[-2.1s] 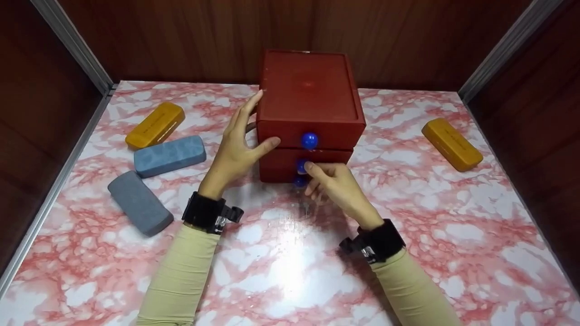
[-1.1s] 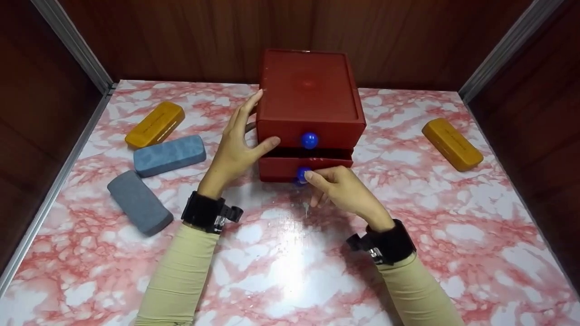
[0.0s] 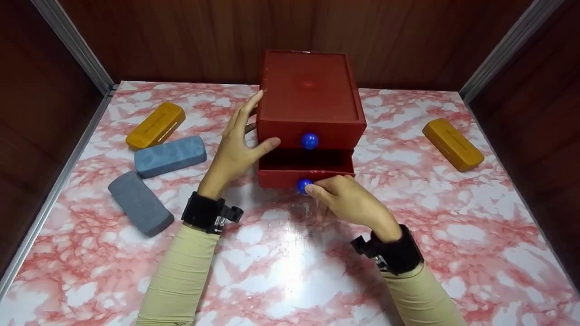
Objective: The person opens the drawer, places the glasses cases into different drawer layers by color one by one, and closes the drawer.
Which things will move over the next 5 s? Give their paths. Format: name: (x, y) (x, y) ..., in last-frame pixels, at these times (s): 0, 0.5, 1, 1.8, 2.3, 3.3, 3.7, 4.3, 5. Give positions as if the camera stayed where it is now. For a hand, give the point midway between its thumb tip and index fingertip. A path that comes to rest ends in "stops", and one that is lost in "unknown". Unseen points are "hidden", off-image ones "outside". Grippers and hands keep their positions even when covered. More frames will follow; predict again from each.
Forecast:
red drawer with blue knob: (305, 178) (305, 183) (306, 186) (305, 195) (305, 203) (306, 209) stops
right hand: (313, 195) (313, 200) (315, 204) (314, 215) (312, 222) (313, 230) (315, 232) (384, 208) (449, 134)

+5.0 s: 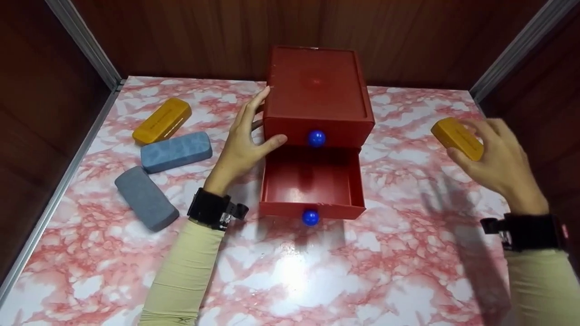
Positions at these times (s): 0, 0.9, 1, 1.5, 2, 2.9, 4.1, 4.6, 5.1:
yellow glasses case: (460, 142) (460, 142) (460, 142) (457, 142) (458, 143) (450, 146) (450, 147) (451, 149) (449, 157)
right hand: (459, 134) (465, 134) (465, 136) (463, 143) (461, 143) (450, 146) (455, 147) (456, 150) (457, 159)

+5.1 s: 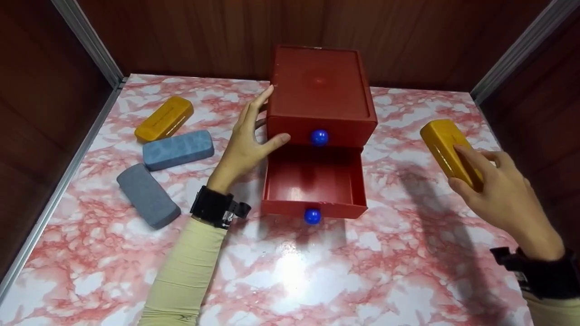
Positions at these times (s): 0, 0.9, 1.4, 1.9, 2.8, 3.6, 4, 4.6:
yellow glasses case: (454, 156) (425, 177) (384, 185) (351, 178) (332, 170) (333, 167) (332, 168) (328, 169)
right hand: (459, 160) (430, 186) (392, 194) (357, 184) (337, 175) (337, 171) stops

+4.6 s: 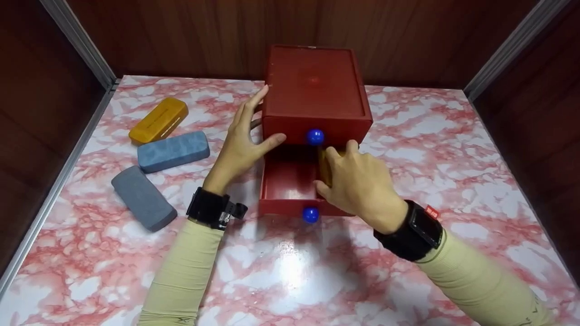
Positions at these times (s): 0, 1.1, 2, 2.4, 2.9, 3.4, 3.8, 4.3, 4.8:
yellow glasses case: (324, 168) (332, 174) (337, 175) stops
left hand: (281, 109) (281, 110) (281, 109) (281, 109) (281, 109) (282, 109) (279, 110) (277, 108) (268, 99)
right hand: (330, 169) (334, 168) (382, 111) (388, 103) (375, 105) (354, 114) stops

